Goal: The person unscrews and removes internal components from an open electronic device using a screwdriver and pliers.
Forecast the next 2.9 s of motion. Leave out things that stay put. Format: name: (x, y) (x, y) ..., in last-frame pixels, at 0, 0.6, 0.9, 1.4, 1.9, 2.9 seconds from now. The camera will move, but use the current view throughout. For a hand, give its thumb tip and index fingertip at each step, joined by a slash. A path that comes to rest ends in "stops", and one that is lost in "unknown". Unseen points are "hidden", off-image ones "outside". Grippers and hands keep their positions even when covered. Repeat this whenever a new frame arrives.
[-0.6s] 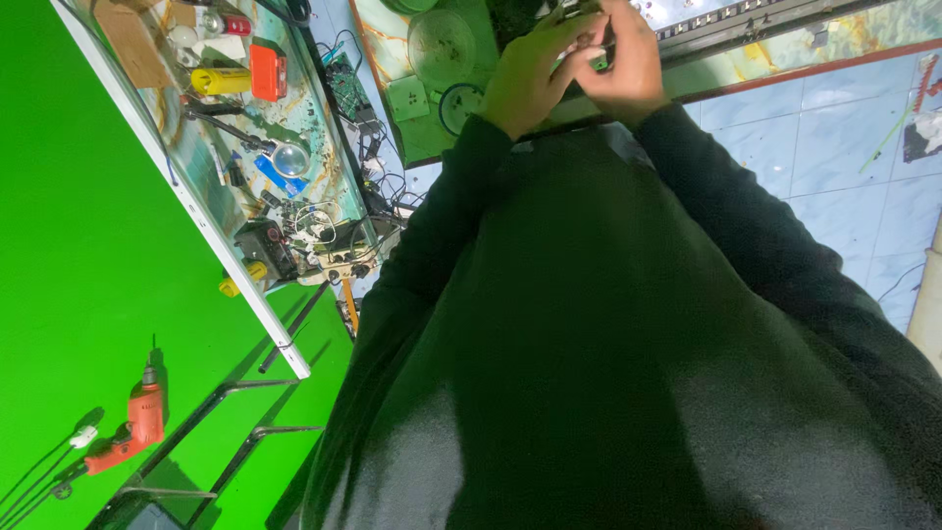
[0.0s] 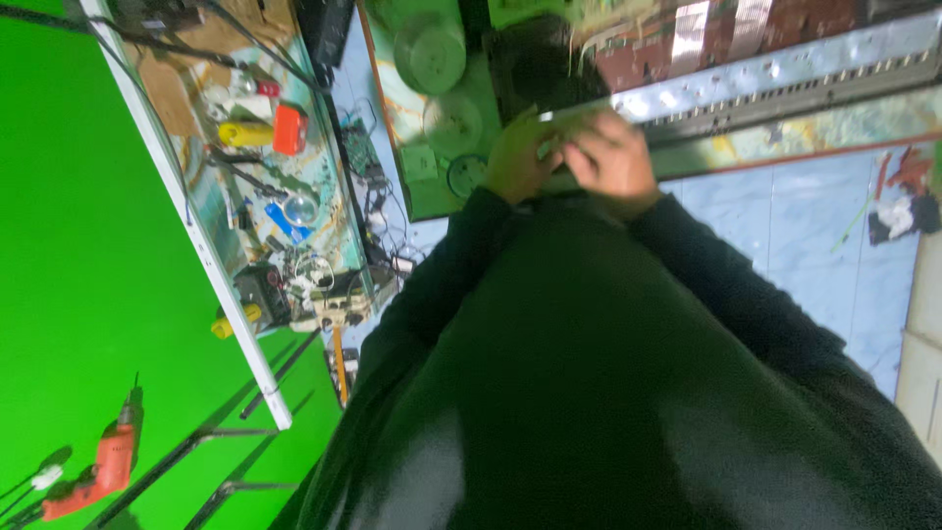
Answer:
yellow-handled screwdriver: hidden hidden hidden hidden (519, 126) (502, 98)
left hand: (562, 148)/(564, 125) (566, 153)/(567, 130) (568, 151)/(564, 135) (562, 143)/(566, 123) (525, 106)/(540, 113) (501, 90)/(515, 75)
right hand: (567, 143)/(567, 133) (569, 149)/(570, 136) (572, 145)/(566, 133) (578, 136)/(581, 116) (558, 124)/(569, 118) (572, 122)/(567, 123)

